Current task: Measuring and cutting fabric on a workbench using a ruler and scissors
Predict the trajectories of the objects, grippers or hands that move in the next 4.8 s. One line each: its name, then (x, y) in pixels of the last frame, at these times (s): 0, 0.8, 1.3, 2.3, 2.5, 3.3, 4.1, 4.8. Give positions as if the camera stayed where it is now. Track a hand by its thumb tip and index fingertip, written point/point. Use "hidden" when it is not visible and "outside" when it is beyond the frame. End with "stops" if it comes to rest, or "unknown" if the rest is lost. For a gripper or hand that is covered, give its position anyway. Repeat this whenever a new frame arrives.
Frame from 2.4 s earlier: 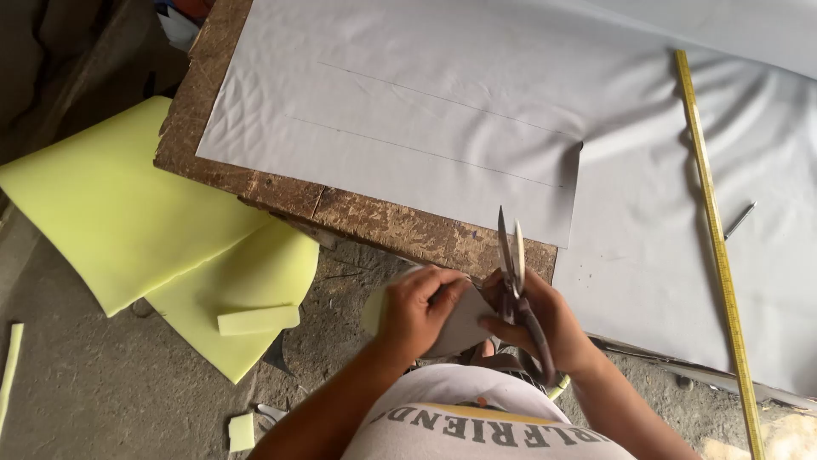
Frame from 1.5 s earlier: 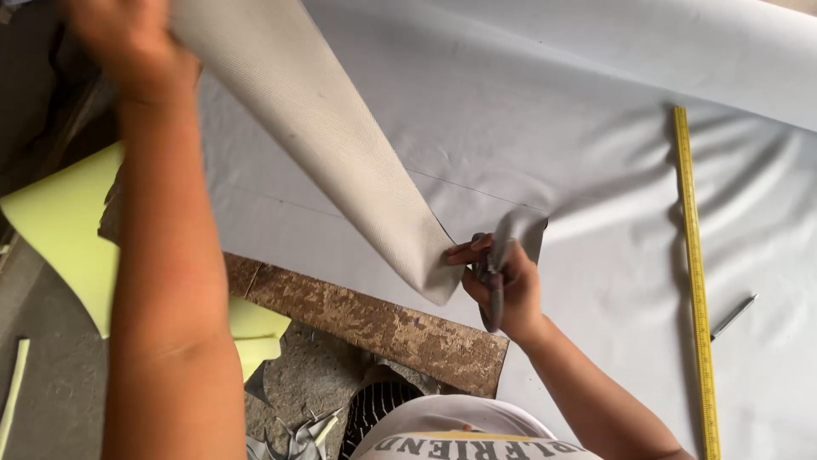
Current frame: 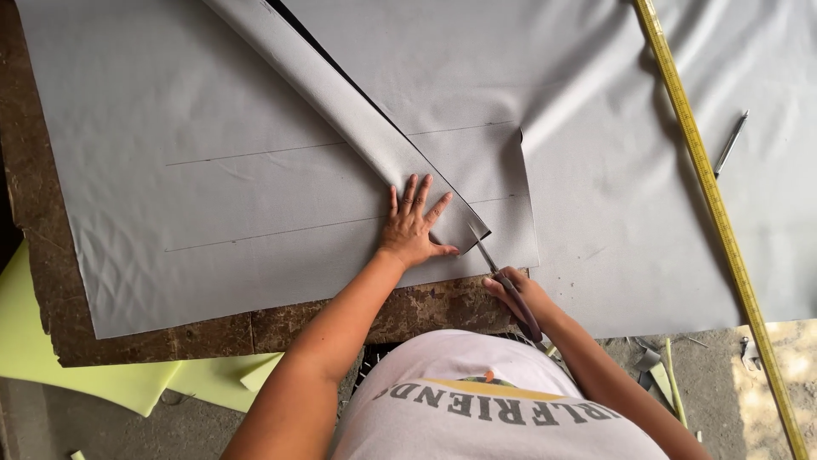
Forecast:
large scissors with maroon handles: (503, 279) (493, 265) (487, 255) (470, 230) (462, 219) (452, 207) (580, 292) (558, 285)
black and grey fabric strip: (345, 102) (353, 118) (346, 114) (340, 102) (340, 104) (334, 97) (308, 77) (307, 101)
thin pointed grey fabric scrap: hidden hidden hidden hidden hidden (451, 191) (598, 114) (598, 114)
left hand: (460, 254)/(451, 193) (458, 256)/(448, 192) (458, 257)/(436, 186) (457, 258)/(430, 185) (455, 257)/(430, 186) (457, 257)/(433, 188) (383, 149)/(374, 134) (327, 138)/(280, 136)
right hand: (484, 281)/(493, 285) (474, 263)/(488, 269) (464, 256)/(481, 261) (440, 232)/(468, 236) (435, 224)/(463, 223) (427, 197)/(455, 204) (563, 276)/(564, 301) (534, 285)/(554, 279)

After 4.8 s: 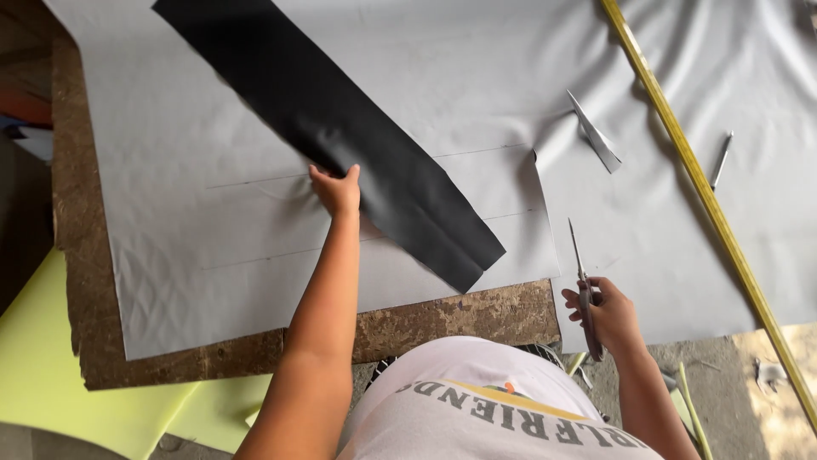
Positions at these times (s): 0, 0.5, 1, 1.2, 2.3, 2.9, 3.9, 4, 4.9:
large scissors with maroon handles: (583, 291) (713, 178) (812, 130) (691, 202) (579, 211) (525, 222) (407, 251) (392, 254) (285, 279)
black and grey fabric strip: (332, 134) (593, 175) (748, 77) (723, 81) stops
black and grey fabric strip: hidden hidden hidden hidden (384, 298) (384, 314) (399, 411) (388, 430) hidden
left hand: (355, 164)/(311, 163) (693, 241)/(697, 229) (545, 234)/(546, 210) (541, 239)/(541, 220) (566, 248)/(567, 241) (561, 305)/(558, 306) outside outside unknown
right hand: (561, 292)/(578, 287) (682, 150)/(650, 167) (797, 150)/(774, 85) (652, 202)/(644, 202) (567, 231)/(574, 222) (513, 242)/(523, 235) (406, 265)/(411, 267) (391, 267)/(395, 269) (272, 301)/(285, 289)

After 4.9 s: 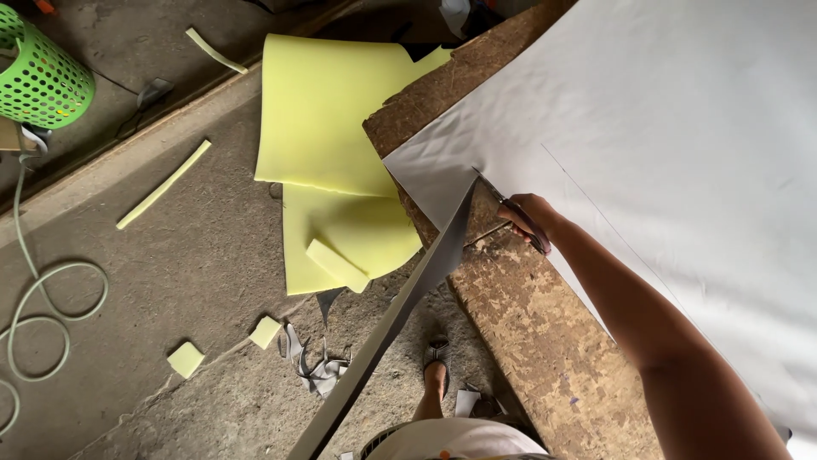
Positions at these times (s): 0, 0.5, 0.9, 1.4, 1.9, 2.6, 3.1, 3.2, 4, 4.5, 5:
large scissors with maroon handles: (514, 211) (467, 168) (477, 219) outside outside (765, 451) outside outside (783, 420) (723, 369) (686, 327)
black and grey fabric strip: hidden hidden hidden (562, 373) (576, 394) (597, 405) (576, 397) (574, 399) (559, 403) (543, 411) (529, 413)
grey fabric strip with black backing: hidden hidden hidden hidden hidden hidden hidden hidden (595, 257) (636, 313) (657, 354)
right hand: (493, 210)/(501, 215) (455, 157)/(453, 165) (467, 219)/(465, 217) outside outside (797, 429)/(736, 422) outside outside (763, 421)/(755, 417) (701, 367)/(705, 371) (675, 327)/(662, 327)

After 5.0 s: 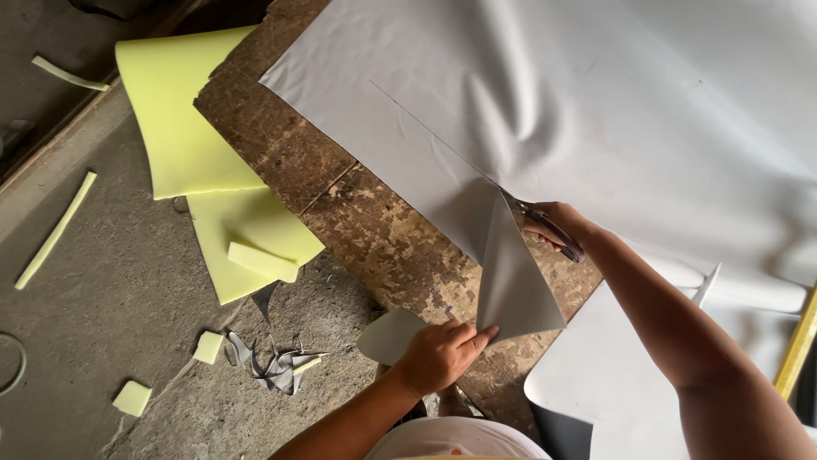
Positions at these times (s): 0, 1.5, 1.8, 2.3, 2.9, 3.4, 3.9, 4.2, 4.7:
large scissors with maroon handles: (539, 221) (434, 134) (417, 120) (357, 78) (231, 158) (374, 303) outside outside outside
black and grey fabric strip: (389, 337) hidden hidden hidden (237, 279) (261, 226) outside outside outside
grey fabric strip with black backing: (492, 249) hidden hidden hidden (175, 293) (287, 311) outside outside outside
right hand: (530, 224)/(522, 227) (416, 139)/(428, 147) (400, 126)/(411, 133) (344, 74)/(350, 84) (209, 168)/(221, 172) (337, 324)/(348, 286) outside outside outside

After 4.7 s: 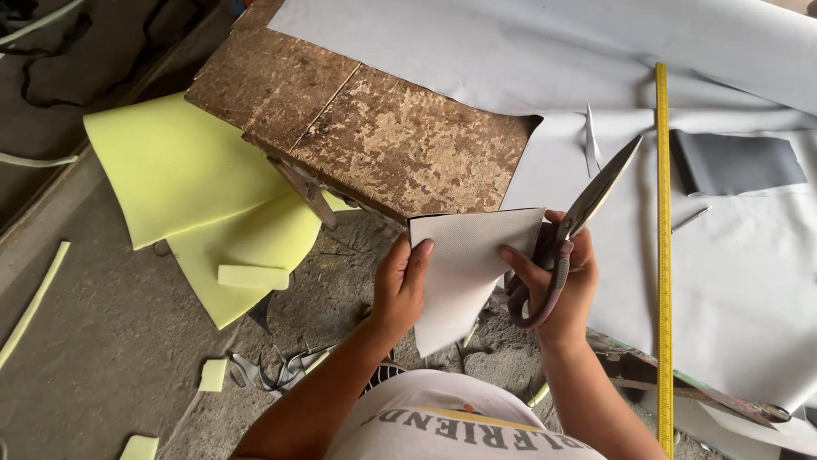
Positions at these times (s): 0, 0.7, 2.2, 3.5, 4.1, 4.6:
large scissors with maroon handles: (562, 240) (609, 222) outside (535, 232) (508, 237) (505, 239)
black and grey fabric strip: (462, 268) (483, 240) outside (393, 147) (387, 145) (393, 149)
grey fabric strip with black backing: (462, 268) (483, 240) outside (393, 147) (387, 145) (393, 149)
left hand: (425, 245)/(431, 255) (433, 231)/(438, 251) outside (464, 222)/(458, 212) stops
right hand: (504, 254)/(549, 220) (555, 214)/(593, 198) (507, 43)/(525, 14) (521, 229)/(519, 246) (492, 233)/(497, 253) (492, 236)/(497, 257)

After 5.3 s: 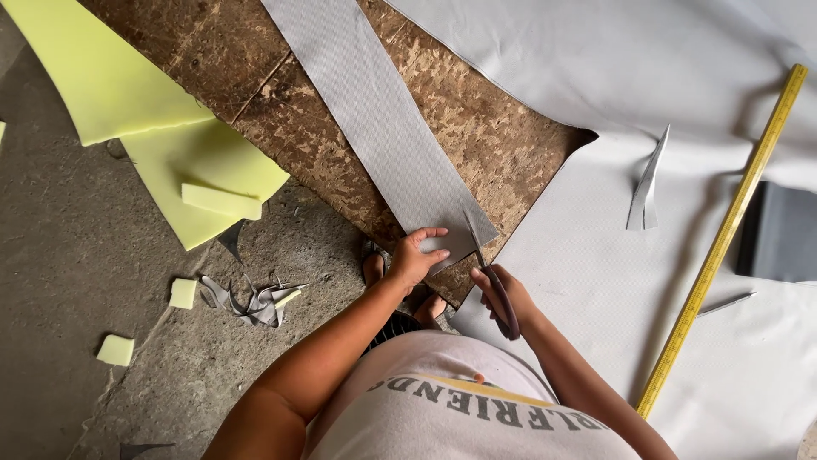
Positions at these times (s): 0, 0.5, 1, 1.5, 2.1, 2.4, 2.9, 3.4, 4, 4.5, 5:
large scissors with maroon handles: (492, 276) (483, 258) (477, 244) (471, 234) (465, 218) (472, 214) (499, 222) stops
black and grey fabric strip: (781, 233) (781, 233) (781, 233) (781, 233) (781, 233) (781, 233) (781, 233) (786, 230) (450, 316) (275, 446) (357, 442)
black and grey fabric strip: (377, 128) (374, 116) (362, 106) (351, 96) (352, 97) (354, 87) (340, 32) (456, 195) (559, 204) (466, 294) (345, 412)
grey fabric strip with black backing: (377, 128) (374, 116) (362, 106) (351, 96) (352, 97) (354, 87) (340, 32) (457, 216) (562, 222) (470, 303) (345, 412)
left hand: (450, 254)/(446, 232) (453, 259)/(449, 235) (453, 261)/(449, 238) (452, 262)/(448, 238) (451, 262)/(446, 239) (448, 264)/(441, 236) (389, 220)/(393, 213) (445, 249)/(414, 208) (370, 365)/(391, 329) unknown
right hand: (471, 270)/(477, 285) (463, 248)/(471, 270) (458, 236)/(469, 261) (451, 220)/(463, 243) (442, 202)/(456, 224) (452, 203)/(465, 220) (689, 250)/(712, 255) (784, 251)/(783, 261) outside outside outside

